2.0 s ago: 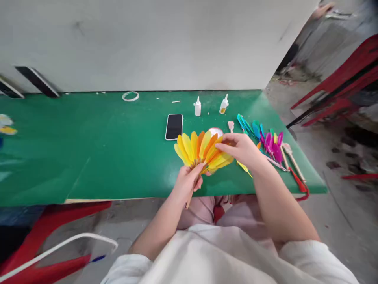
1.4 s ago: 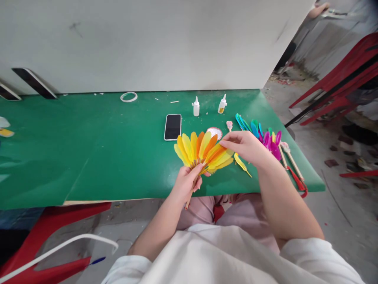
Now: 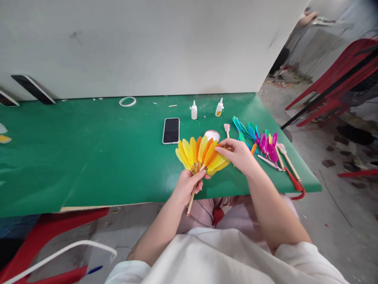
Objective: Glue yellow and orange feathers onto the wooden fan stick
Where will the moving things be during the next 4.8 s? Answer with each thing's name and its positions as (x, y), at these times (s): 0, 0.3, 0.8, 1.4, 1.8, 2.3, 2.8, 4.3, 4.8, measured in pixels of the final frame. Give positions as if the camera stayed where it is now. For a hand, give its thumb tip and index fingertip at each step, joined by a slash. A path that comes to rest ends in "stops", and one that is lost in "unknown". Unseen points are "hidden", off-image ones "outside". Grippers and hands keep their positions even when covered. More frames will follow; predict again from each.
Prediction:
yellow and orange feather fan with wooden handle: (200, 162) (194, 158) (185, 158) (189, 159) (189, 159) (196, 158) (197, 157) (197, 161) (197, 161)
left hand: (207, 170)/(207, 176) (199, 166)/(201, 164) (185, 164)/(202, 163) (157, 152)/(171, 147) (174, 156)/(172, 144) (181, 159)/(186, 154) (202, 164)/(194, 157) (206, 168)/(200, 162) (205, 166)/(199, 160)
right hand: (215, 148)/(217, 149) (235, 152)/(234, 151) (190, 190)/(189, 190) (196, 185)/(194, 186) (196, 185)/(195, 186) (196, 184)/(192, 185) (212, 173)/(209, 172) (217, 156)/(215, 156) (217, 157)/(215, 156)

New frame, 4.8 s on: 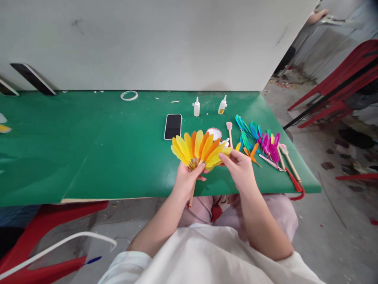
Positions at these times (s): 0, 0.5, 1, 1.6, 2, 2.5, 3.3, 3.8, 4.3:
left hand: (207, 163)/(201, 157) (207, 164)/(200, 157) (207, 164)/(201, 158) (210, 169)/(207, 163) (210, 168)/(206, 162) (211, 170)/(209, 166) (211, 173)/(209, 169) (210, 173)/(206, 169) (208, 168)/(207, 167)
right hand: (220, 154)/(217, 154) (220, 156)/(217, 155) (220, 156)/(217, 156) (217, 158)/(217, 154) (212, 164)/(212, 161) (217, 158)/(215, 158) (225, 154)/(223, 157) (222, 159)/(220, 155) (216, 162)/(216, 157)

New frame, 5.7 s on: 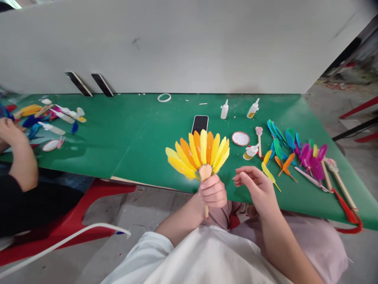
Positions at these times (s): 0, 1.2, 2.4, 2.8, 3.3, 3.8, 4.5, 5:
yellow and orange feather fan with wooden handle: (202, 161) (226, 162) (227, 165) (229, 163) (230, 163) (211, 159) (231, 162) (236, 168)
left hand: (200, 169)/(212, 183) (229, 168)/(227, 180) (238, 176)/(235, 175) (238, 177)/(236, 177) (237, 177)/(234, 182) (201, 174)/(210, 192) (229, 175)/(227, 191) (234, 175)/(229, 197)
right hand: (240, 173)/(237, 172) (242, 168)/(240, 168) (244, 167)/(241, 169) (254, 163)/(251, 169) (260, 164)/(253, 167) (253, 175)/(241, 171) (289, 169)/(271, 163) (264, 163)/(262, 162)

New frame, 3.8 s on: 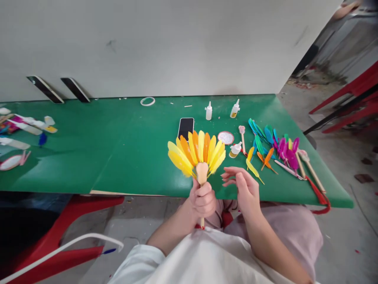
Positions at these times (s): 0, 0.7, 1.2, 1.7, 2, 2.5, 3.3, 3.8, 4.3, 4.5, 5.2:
yellow and orange feather fan with wooden handle: (200, 161) (216, 162) (221, 167) (221, 167) (221, 166) (221, 166) (212, 161) (202, 159) (206, 157) (209, 158) (209, 158)
left hand: (191, 176)/(201, 194) (215, 175)/(215, 191) (220, 174)/(217, 196) (221, 173)/(216, 194) (220, 174)/(217, 192) (220, 174)/(216, 194) (215, 167)/(221, 174) (190, 157)/(195, 152) (175, 118)/(180, 119) (187, 125)/(190, 124) (190, 145)/(198, 144)
right hand: (237, 173)/(226, 170) (266, 164)/(252, 159) (246, 160)/(244, 159) (244, 159)/(244, 160) (244, 158)/(244, 159) (243, 154)/(242, 155) (257, 155)/(253, 152) (211, 182)/(210, 189) (228, 181)/(226, 170) (223, 180)/(223, 171) (221, 183)/(221, 175)

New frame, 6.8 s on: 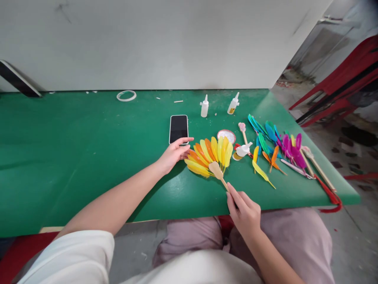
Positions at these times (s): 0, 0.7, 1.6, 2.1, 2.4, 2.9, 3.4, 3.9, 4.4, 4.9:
left hand: (191, 146)/(194, 140) (193, 151)/(194, 140) (195, 150)/(194, 141) (191, 151)/(194, 145) (190, 152)/(195, 145) (191, 148)/(193, 139) (195, 151)/(193, 139) (195, 149)/(194, 141) (195, 151)/(194, 141) (197, 153)/(194, 145)

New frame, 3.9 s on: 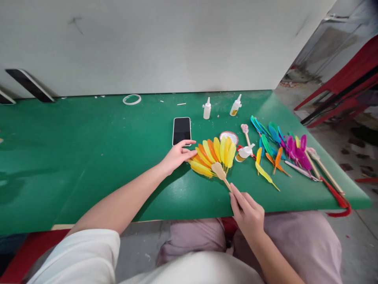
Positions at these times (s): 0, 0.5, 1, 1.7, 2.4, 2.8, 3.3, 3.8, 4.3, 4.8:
yellow and orange feather fan with wooden handle: (214, 162) (213, 162) (211, 165) (212, 166) (214, 166) (218, 166) (225, 156) (227, 153) (222, 145) (225, 148)
small white glue bottle with yellow label: (244, 154) (244, 154) (244, 154) (244, 154) (245, 133) (230, 137) (234, 128) (228, 130) (242, 121) (222, 146)
round white disc with red rim: (229, 138) (229, 138) (229, 138) (229, 138) (229, 138) (226, 138) (226, 128) (221, 129) (232, 118) (214, 142)
left hand: (198, 150)/(197, 143) (197, 152)/(197, 143) (199, 155)/(197, 146) (218, 199)/(229, 196) (225, 196)/(232, 196) (227, 199)/(231, 199) (234, 183)/(238, 184) (232, 177)/(237, 178) (230, 166)/(233, 167) (204, 164)/(207, 168)
right hand: (234, 195)/(232, 183) (232, 196)/(230, 184) (231, 193)/(228, 186) (250, 166)/(256, 156) (237, 142)/(241, 136) (227, 148)/(229, 138) (225, 139)/(229, 129) (221, 140)/(223, 130) (230, 131)/(234, 118) (215, 156)/(216, 144)

